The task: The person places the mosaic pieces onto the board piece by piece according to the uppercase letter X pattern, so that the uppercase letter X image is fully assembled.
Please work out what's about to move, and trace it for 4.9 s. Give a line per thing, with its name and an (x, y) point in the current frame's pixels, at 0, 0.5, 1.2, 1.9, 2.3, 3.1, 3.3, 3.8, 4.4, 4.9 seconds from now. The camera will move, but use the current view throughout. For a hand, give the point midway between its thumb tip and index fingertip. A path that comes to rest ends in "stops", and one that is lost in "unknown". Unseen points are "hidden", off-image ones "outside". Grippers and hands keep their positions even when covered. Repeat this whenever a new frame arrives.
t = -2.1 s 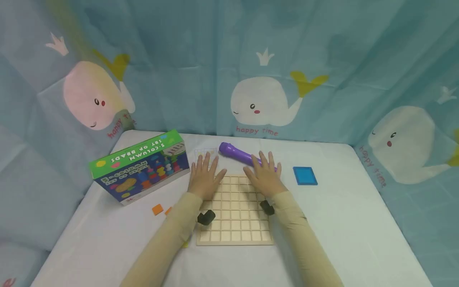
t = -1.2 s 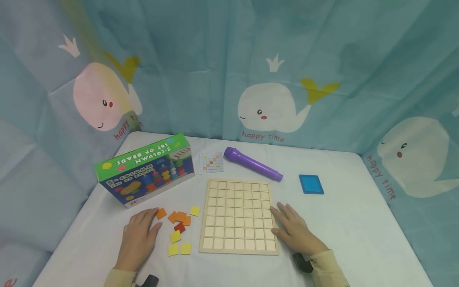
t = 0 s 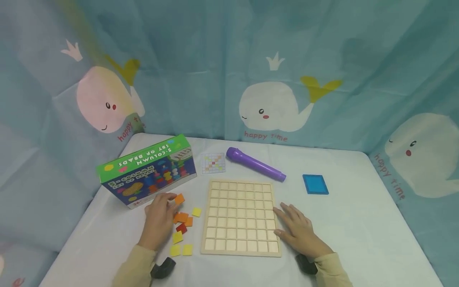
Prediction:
orange square tile: (179, 199) (216, 187) (223, 193) stops
yellow square tile: (175, 250) (175, 250) (175, 250) (175, 250) (175, 250) (175, 250) (175, 250) (175, 253) (177, 239) (226, 202)
left hand: (171, 203) (211, 187) (217, 194) (218, 194) (208, 192) (172, 245) (173, 251) (174, 257) (178, 241) (225, 206)

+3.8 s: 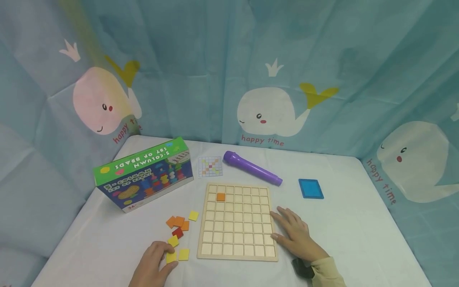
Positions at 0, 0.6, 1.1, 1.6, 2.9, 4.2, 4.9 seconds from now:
yellow square tile: (171, 257) (174, 243) (224, 206) (253, 196) stops
yellow square tile: (173, 241) (173, 241) (173, 241) (173, 241) (173, 241) (173, 241) (217, 209)
left hand: (170, 261) (174, 245) (223, 209) (251, 198) (249, 202) (173, 242) (215, 211)

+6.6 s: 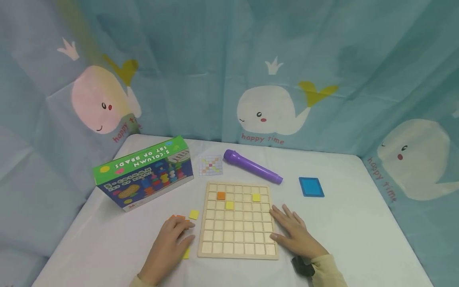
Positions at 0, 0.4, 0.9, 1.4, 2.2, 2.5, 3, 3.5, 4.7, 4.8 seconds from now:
yellow square tile: (186, 254) (186, 254) (185, 252) (195, 236) (241, 205) (246, 205) stops
left hand: (190, 234) (183, 251) (183, 254) (194, 237) (239, 205) (244, 206) (247, 208) (229, 206) (179, 234) (182, 231)

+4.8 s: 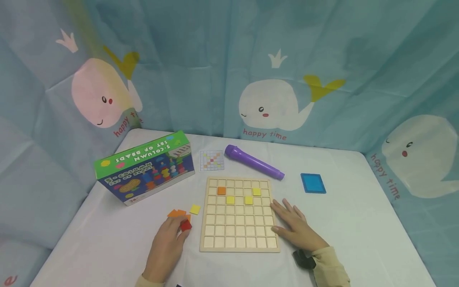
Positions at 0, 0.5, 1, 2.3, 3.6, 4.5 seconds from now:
red square tile: (186, 226) (217, 209) (239, 212) stops
orange square tile: (173, 214) (173, 214) (173, 214) (173, 214) (168, 216) (223, 215)
left hand: (183, 226) (214, 212) (237, 214) (225, 219) (161, 218) (217, 220)

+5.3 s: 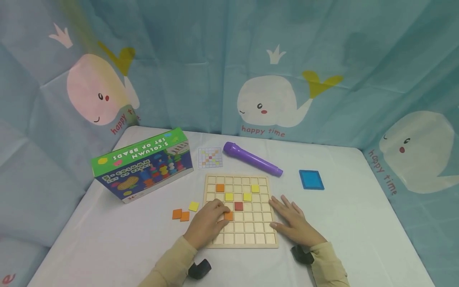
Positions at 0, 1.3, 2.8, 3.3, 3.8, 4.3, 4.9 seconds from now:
orange square tile: (177, 214) (177, 214) (182, 209) (227, 207) (247, 216) stops
left hand: (225, 219) (175, 218) (180, 212) (225, 209) (246, 219) (248, 220) (235, 221)

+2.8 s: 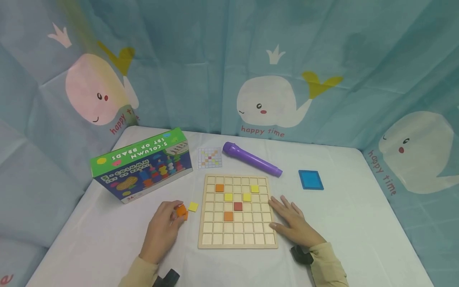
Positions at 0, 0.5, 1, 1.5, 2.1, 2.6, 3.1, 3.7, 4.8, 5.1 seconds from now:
orange square tile: (181, 210) (227, 207) (247, 217) stops
orange square tile: (184, 217) (184, 217) (184, 217) (184, 217) (184, 217) (184, 217) (184, 216) (200, 220) (219, 228) (219, 228)
left hand: (179, 212) (225, 210) (245, 219) (247, 221) (235, 221) (176, 222) (179, 219) (196, 222) (214, 233) (214, 233)

